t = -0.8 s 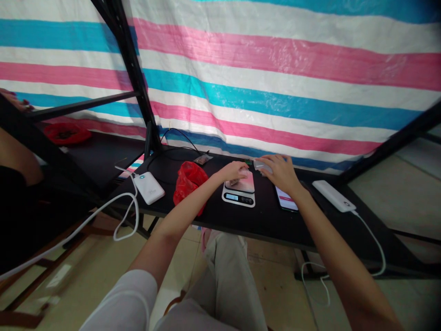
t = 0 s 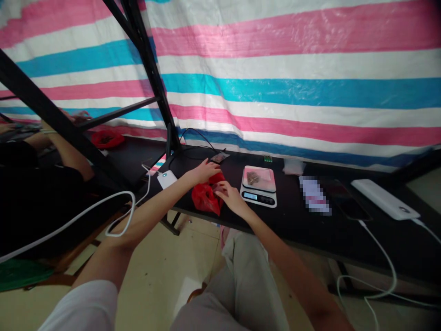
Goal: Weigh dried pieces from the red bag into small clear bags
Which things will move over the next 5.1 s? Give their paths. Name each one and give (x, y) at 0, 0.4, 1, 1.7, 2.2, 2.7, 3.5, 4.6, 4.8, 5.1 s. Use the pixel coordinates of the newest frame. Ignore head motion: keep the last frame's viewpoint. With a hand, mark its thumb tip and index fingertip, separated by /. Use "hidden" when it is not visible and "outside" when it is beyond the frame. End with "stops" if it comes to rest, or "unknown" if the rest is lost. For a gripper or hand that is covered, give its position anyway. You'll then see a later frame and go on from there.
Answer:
red plastic bag of dried pieces: (207, 194) (205, 195) (208, 188) (207, 191) (204, 190) (202, 189) (199, 194) (202, 175) stops
small clear plastic scoop cup: (218, 188) (208, 201) (220, 192) (218, 190) (214, 189) (211, 190) (209, 191) (250, 172) (293, 177) (290, 178)
left hand: (211, 178)/(223, 173) (215, 171)/(216, 173) (217, 166)/(219, 163) (207, 173)/(206, 176) (207, 171)/(203, 173) (203, 168)/(202, 171) (199, 173)/(198, 176) (228, 159)/(228, 146) (263, 186)/(266, 165) (270, 181)/(272, 170)
right hand: (216, 192)/(215, 185) (204, 206)/(204, 197) (220, 196)/(222, 190) (220, 190)/(219, 191) (217, 191)/(216, 190) (212, 194)/(213, 188) (210, 191)/(209, 191) (248, 175)/(249, 167) (291, 178)/(294, 170) (289, 179)/(290, 172)

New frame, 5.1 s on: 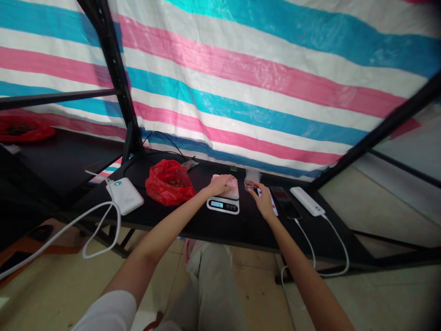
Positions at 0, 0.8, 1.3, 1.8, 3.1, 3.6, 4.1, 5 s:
red plastic bag of dried pieces: (169, 184) (169, 184) (169, 184) (169, 184) (169, 184) (159, 195) (151, 196) (170, 192)
small clear plastic scoop cup: (250, 187) (250, 186) (253, 176) (250, 170) (243, 189) (242, 193) stops
small clear zip bag of dried pieces: (229, 186) (237, 184) (241, 180) (230, 177) (223, 185) stops
left hand: (234, 189)/(236, 179) (243, 190)/(242, 180) (246, 182)/(246, 181) (238, 178)/(237, 174) (210, 181)/(219, 173) (166, 213)/(176, 211) (163, 203)/(162, 186) (172, 200)/(162, 178)
right hand: (249, 188)/(250, 182) (251, 189)/(252, 182) (253, 180)/(249, 172) (251, 174)/(253, 164) (238, 187)/(240, 188) (177, 190)/(172, 191) (160, 182)/(154, 178) (184, 201)/(181, 186)

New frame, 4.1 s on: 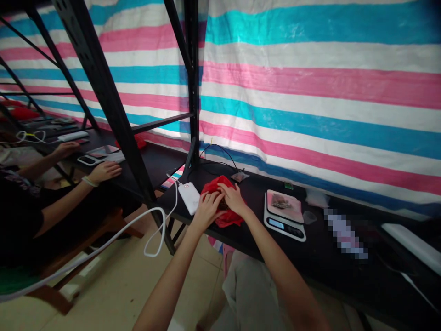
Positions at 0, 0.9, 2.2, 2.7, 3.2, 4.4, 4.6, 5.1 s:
red plastic bag of dried pieces: (222, 202) (232, 202) (240, 203) (230, 201) (226, 202) (235, 198) (235, 198) (239, 194)
small clear plastic scoop cup: (309, 217) (309, 217) (313, 209) (244, 198) (238, 199) (240, 195) (238, 195) (277, 183)
left hand: (224, 211)/(224, 194) (232, 209)/(223, 187) (241, 187)/(241, 181) (230, 187)/(227, 188) (226, 182)/(222, 188) (238, 170)/(234, 178) (239, 171)/(235, 179) (260, 182)/(258, 179)
right hand: (221, 191)/(215, 186) (243, 213)/(240, 198) (308, 210)/(314, 202) (245, 201)/(239, 194) (237, 203)/(234, 195) (239, 198)/(236, 190) (238, 199)/(235, 190) (277, 185)/(279, 176)

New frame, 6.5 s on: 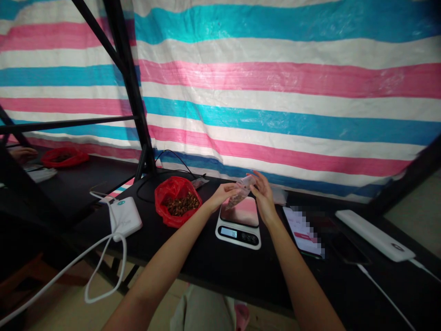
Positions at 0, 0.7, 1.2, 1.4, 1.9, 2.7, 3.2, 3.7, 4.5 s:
small clear plastic scoop cup: (249, 180) (259, 179) (264, 187) (264, 189) (263, 189) (232, 180) (186, 204) (181, 207) (252, 179)
small clear zip bag of dried pieces: (238, 195) (235, 193) (234, 206) (234, 206) (234, 206) (234, 206) (234, 206) (234, 206) (238, 206)
left hand: (241, 191)/(244, 188) (242, 195)/(241, 189) (233, 185)/(233, 182) (224, 182)/(221, 177) (227, 183)/(228, 184) (184, 188)/(176, 179) (173, 214)/(162, 205) (169, 216)/(161, 209) (241, 217)/(244, 195)
right hand: (250, 185)/(254, 172) (263, 180)/(265, 179) (262, 187)/(264, 180) (263, 187)/(263, 182) (259, 189)/(264, 186) (232, 186)/(233, 171) (191, 204)/(185, 202) (185, 213)/(176, 205) (252, 184)/(256, 176)

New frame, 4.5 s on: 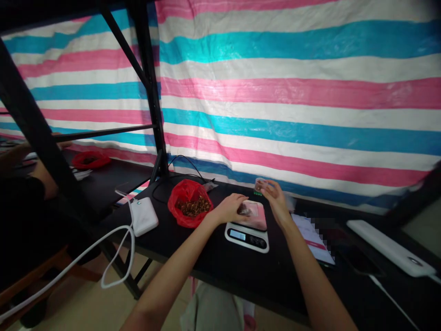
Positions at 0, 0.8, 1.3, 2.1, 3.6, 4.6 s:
small clear plastic scoop cup: (261, 185) (259, 187) (258, 188) (268, 196) (266, 198) (264, 199)
small clear zip bag of dried pieces: (247, 211) (248, 201) (246, 202) (244, 211) stops
left hand: (251, 220)/(253, 199) (253, 198)/(253, 193) (253, 198)/(254, 194) (238, 189)/(239, 187) (245, 202)/(243, 191) (247, 213)/(248, 202)
right hand: (261, 189)/(265, 182) (261, 191)/(262, 183) (261, 192)/(260, 181) (267, 198)/(268, 190) (262, 203)/(261, 203) (252, 211)/(250, 208)

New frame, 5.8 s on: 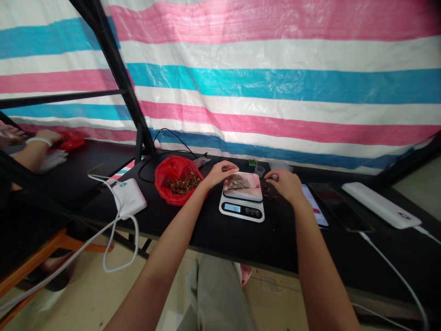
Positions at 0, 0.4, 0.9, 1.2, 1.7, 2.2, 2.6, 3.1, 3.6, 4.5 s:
left hand: (238, 170)/(238, 169) (231, 164)/(232, 165) (230, 164)/(232, 165) (231, 163)/(232, 165) (241, 167)/(238, 166) (238, 162)/(238, 165) (236, 162)/(238, 167) (243, 167)/(243, 169) stops
right hand: (267, 178)/(265, 179) (259, 183)/(259, 184) (262, 176)/(261, 179) (250, 182)/(250, 183) (251, 170)/(251, 167) (251, 169)/(251, 170) (251, 169)/(250, 170) stops

